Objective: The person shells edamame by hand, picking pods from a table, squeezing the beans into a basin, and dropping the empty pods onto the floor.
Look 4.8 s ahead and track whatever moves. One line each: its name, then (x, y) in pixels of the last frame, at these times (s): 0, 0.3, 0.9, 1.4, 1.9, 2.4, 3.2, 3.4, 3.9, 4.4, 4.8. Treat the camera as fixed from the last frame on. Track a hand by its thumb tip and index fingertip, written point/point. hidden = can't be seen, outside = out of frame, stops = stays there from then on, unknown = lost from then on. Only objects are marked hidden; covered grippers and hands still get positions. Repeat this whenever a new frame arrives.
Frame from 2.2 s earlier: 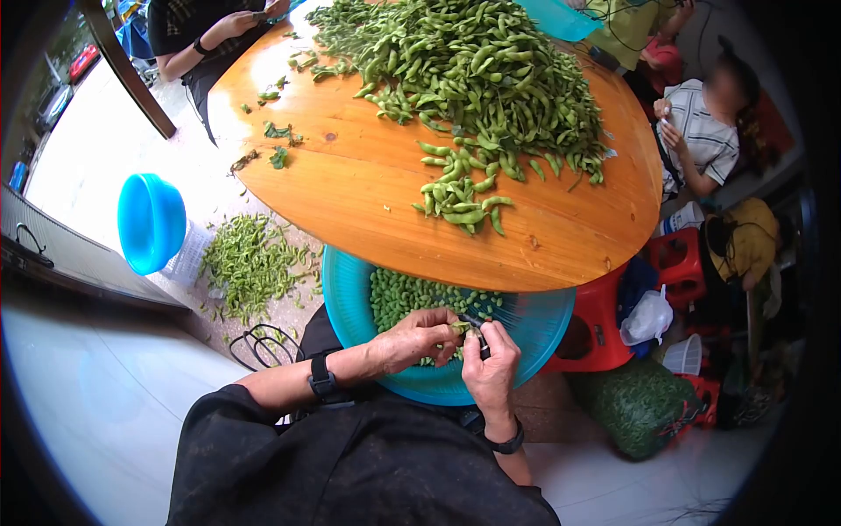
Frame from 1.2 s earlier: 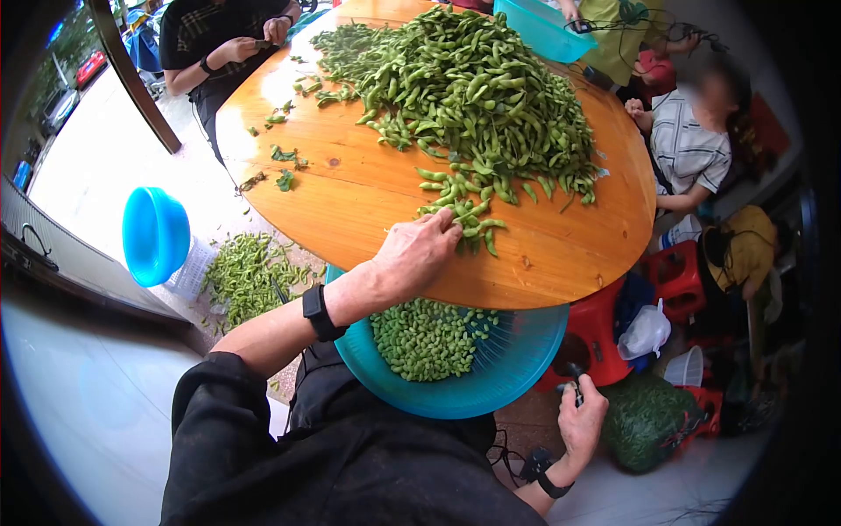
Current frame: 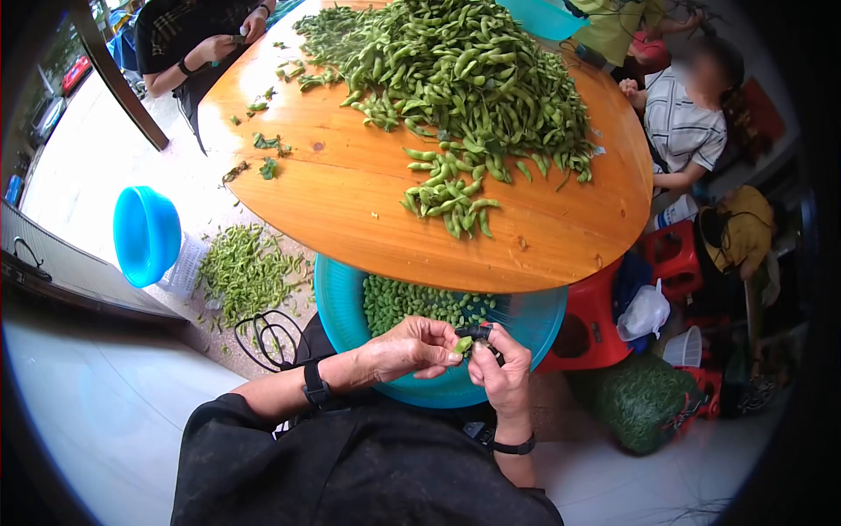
small black shelling tool: (481, 338) (474, 337) (481, 326) (484, 330) (475, 325) (573, 369) (497, 329) (490, 332) (478, 337) (479, 333) (466, 328)
green edamame pod: (463, 345) (457, 343) (464, 326) (459, 329) (457, 328) (540, 373) hidden hidden hidden hidden hidden
green edamame pod: hidden hidden hidden hidden hidden hidden (481, 319) (473, 328) (466, 350) (459, 335) (454, 329)
left hand: (460, 355)/(454, 351) (459, 338)/(448, 354) (456, 329)/(460, 341) (455, 332)/(453, 341) (449, 335)/(453, 328) (445, 312)/(457, 305) (465, 327)/(464, 326) (456, 335)/(453, 328) (449, 346)/(454, 349) (456, 325)/(447, 345) (454, 329)/(454, 332)
right hand: (473, 348)/(466, 346) (470, 344)/(472, 348) (476, 337)/(479, 341) (473, 330)/(468, 337) (470, 332)/(470, 336) (570, 381)/(572, 371) (491, 333)/(481, 332) (483, 336)/(478, 343) (485, 344)/(472, 341) (471, 338)/(471, 344) (463, 335)/(467, 334)

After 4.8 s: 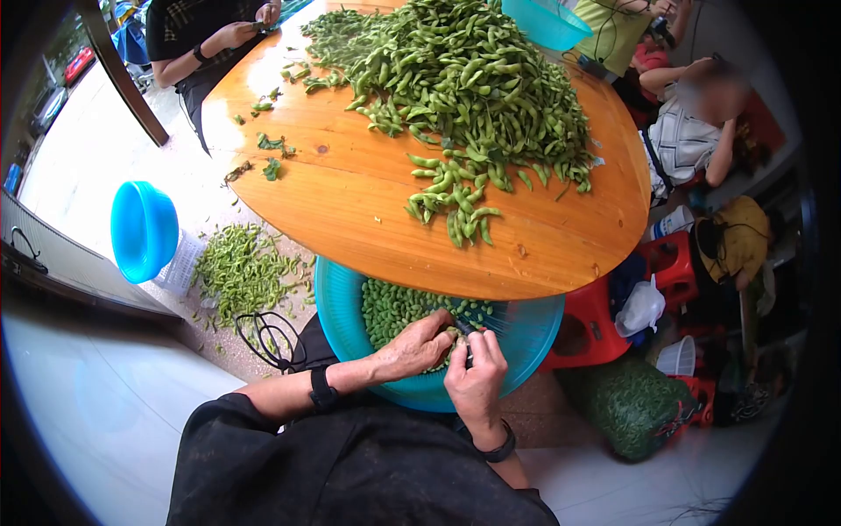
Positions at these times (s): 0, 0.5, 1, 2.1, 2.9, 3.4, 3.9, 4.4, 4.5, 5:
small black shelling tool: (465, 334) (480, 338) (568, 368) (498, 331) (477, 352) (476, 355) (462, 370) (466, 358) stops
green edamame pod: (453, 334) (457, 334) (553, 368) hidden hidden hidden hidden hidden hidden hidden
curved yellow-green edamame pod: hidden hidden hidden (492, 320) (474, 356) (465, 349) (438, 379) (448, 351) stops
left hand: (453, 335)/(453, 338) (445, 336)/(458, 339) (460, 346)/(466, 338) (478, 333)/(472, 331) (459, 357)/(460, 348) (471, 358)/(466, 339) (453, 367)/(443, 367) (457, 365)/(446, 352) (451, 366)/(448, 354) (453, 354)/(450, 346)
right hand: (462, 341)/(466, 339) (468, 339)/(471, 352) (565, 375)/(566, 368) (497, 334)/(491, 342) (486, 353)/(472, 354) (467, 362)/(471, 360) (449, 380)/(456, 382) (456, 361)/(456, 364) (457, 361)/(457, 365) (461, 359)/(467, 363)

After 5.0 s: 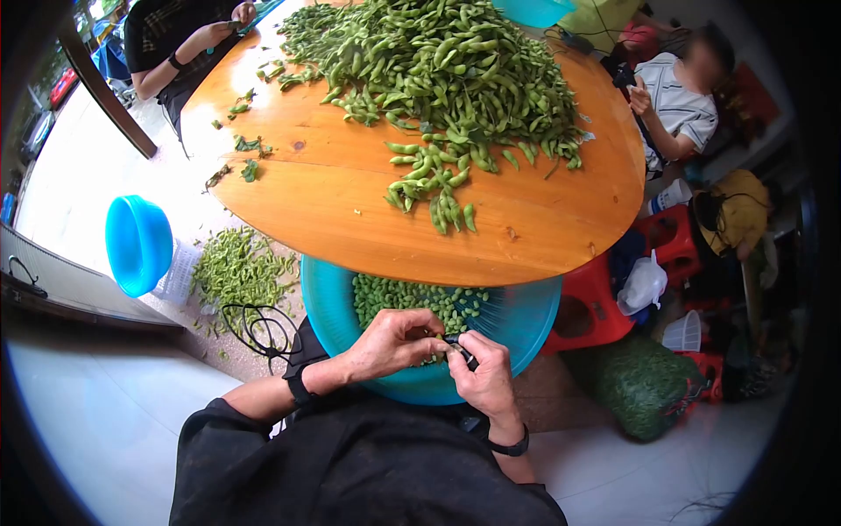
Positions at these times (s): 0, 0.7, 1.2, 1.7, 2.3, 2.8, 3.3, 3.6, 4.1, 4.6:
small black shelling tool: (460, 347) (453, 345) (494, 311) (505, 310) (621, 206) (650, 202) (635, 211) (615, 213) (533, 297) (492, 318)
curved yellow-green edamame pod: (440, 346) (444, 339) (475, 318) (486, 322) (616, 208) (647, 203) (631, 212) (611, 215) (517, 302) (473, 314)
left hand: (444, 345)/(441, 337) (433, 337)/(443, 328) (461, 312)/(478, 295) (467, 315)/(483, 304) (469, 339)/(477, 341) (459, 336)/(464, 337) (453, 337)/(461, 330) (476, 430)/(496, 435) (491, 324)/(499, 305) (457, 325)/(459, 331)
right hand: (454, 351)/(460, 354) (450, 344)/(452, 341) (481, 320)/(483, 328) (501, 320)/(498, 318) (632, 210)/(618, 202) (663, 212)/(648, 195) (649, 216)/(632, 204) (630, 219)/(613, 207) (533, 308)/(525, 308) (484, 334)/(482, 336)

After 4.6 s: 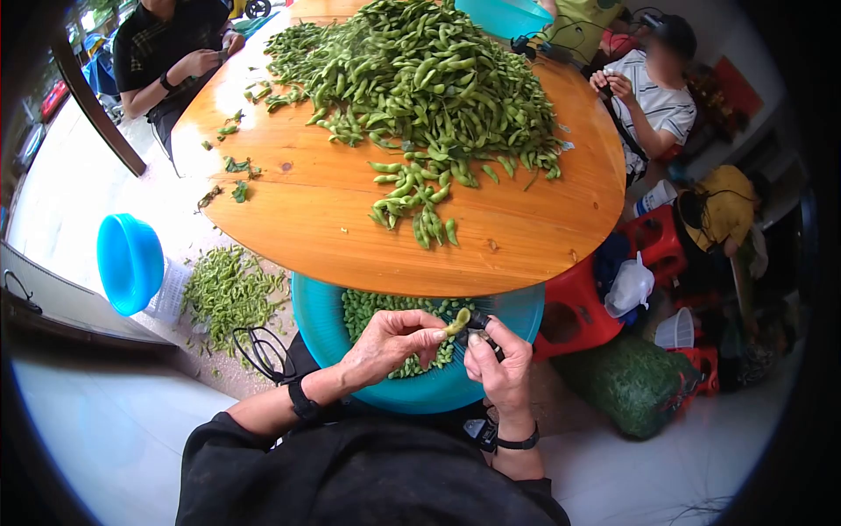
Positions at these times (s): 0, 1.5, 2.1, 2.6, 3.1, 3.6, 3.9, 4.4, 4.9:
small black shelling tool: (476, 326) (448, 350) (438, 340) (440, 335) (569, 365) (559, 350) (533, 339) (477, 322) (474, 328)
curved yellow-green edamame pod: (457, 323) (436, 338) (428, 325) (422, 324) (560, 349) hidden hidden hidden hidden
short green edamame pod: hidden hidden hidden hidden hidden hidden hidden (465, 316) (466, 333)
left hand: (443, 334)/(446, 340) (429, 348)/(422, 350) (420, 336)/(418, 342) (422, 330)/(427, 334) (413, 360)/(424, 352) (409, 235)/(425, 225) (415, 226)/(417, 218) (453, 317)/(448, 322) (452, 330)/(450, 340)
right hand: (469, 341)/(467, 344) (435, 354)/(435, 359) (434, 341)/(437, 342) (436, 339)/(435, 332) (565, 363)/(567, 365) (556, 357)/(558, 352) (532, 343)/(528, 337) (472, 328)/(461, 323) (474, 340)/(462, 329)

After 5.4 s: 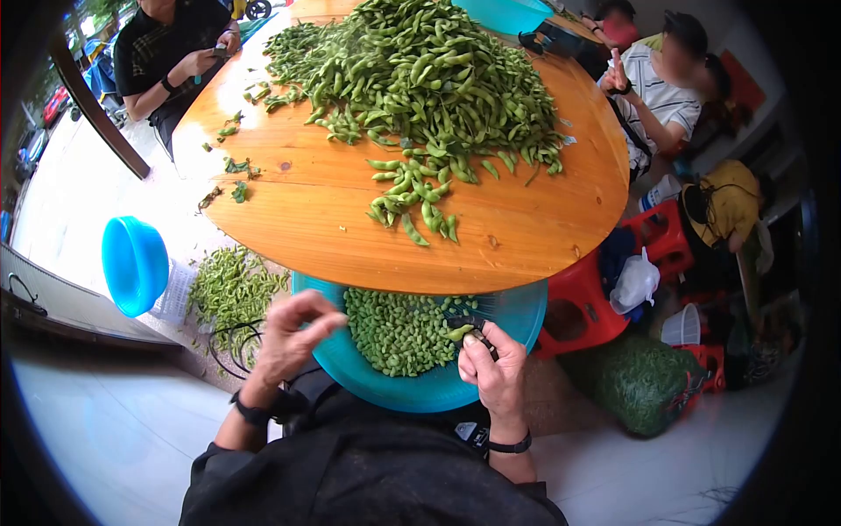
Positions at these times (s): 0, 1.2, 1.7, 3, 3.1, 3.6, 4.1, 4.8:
small black shelling tool: (472, 326) (430, 370) (438, 359) (448, 355) (448, 355) (447, 366) (449, 367) (444, 358)
short green edamame pod: (460, 331) (411, 377) (422, 361) (433, 350) (434, 350) (431, 362) (434, 372) (428, 361)
left hand: (342, 315)/(327, 324) (416, 367)/(411, 367) (428, 362)/(417, 353) (437, 351)/(426, 348) (437, 352)/(425, 350) (430, 366)/(425, 357) (434, 367)/(420, 364) (426, 359)/(419, 355)
right hand: (468, 336)/(458, 334) (421, 378)/(427, 385) (432, 366)/(437, 365) (447, 357)/(448, 356) (444, 360)/(447, 358) (438, 373)/(441, 368) (436, 378)/(442, 382) (439, 360)/(444, 360)

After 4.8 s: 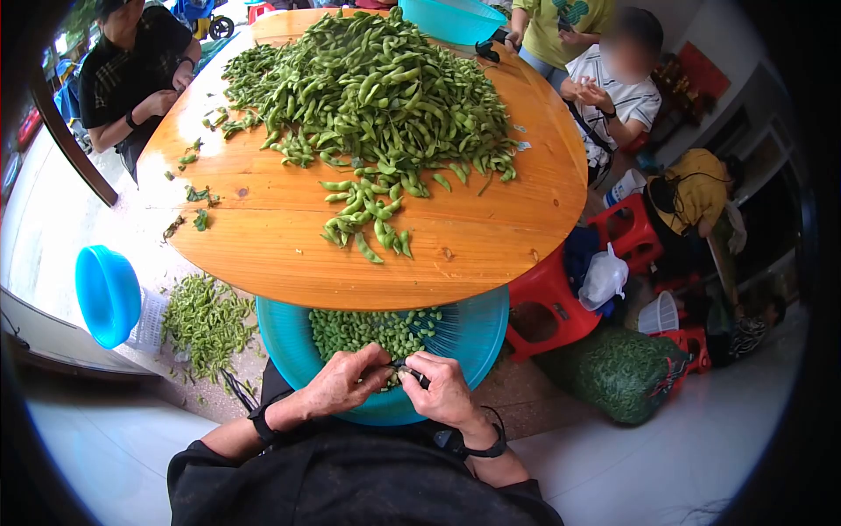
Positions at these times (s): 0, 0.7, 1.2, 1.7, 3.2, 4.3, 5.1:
small black shelling tool: (409, 371) (388, 355) (383, 348) (383, 344) (499, 341) (505, 334) (423, 346)
short green edamame pod: (393, 375) (381, 353) (377, 345) (376, 344) hidden hidden hidden
plump green edamame pod: (368, 249) (368, 249) (368, 249) (368, 249) hidden hidden (409, 344)
left hand: (390, 373)/(384, 369) (377, 354)/(380, 347) (371, 348)/(381, 343) (371, 344)/(378, 340) (377, 267)/(385, 254) (383, 265)/(385, 251) (402, 348)/(392, 347)
right hand: (403, 373)/(409, 372) (390, 362)/(393, 361) (384, 358)/(387, 354) (384, 355)/(387, 353) (498, 346)/(495, 339) (502, 338)/(501, 345) (419, 356)/(414, 357)

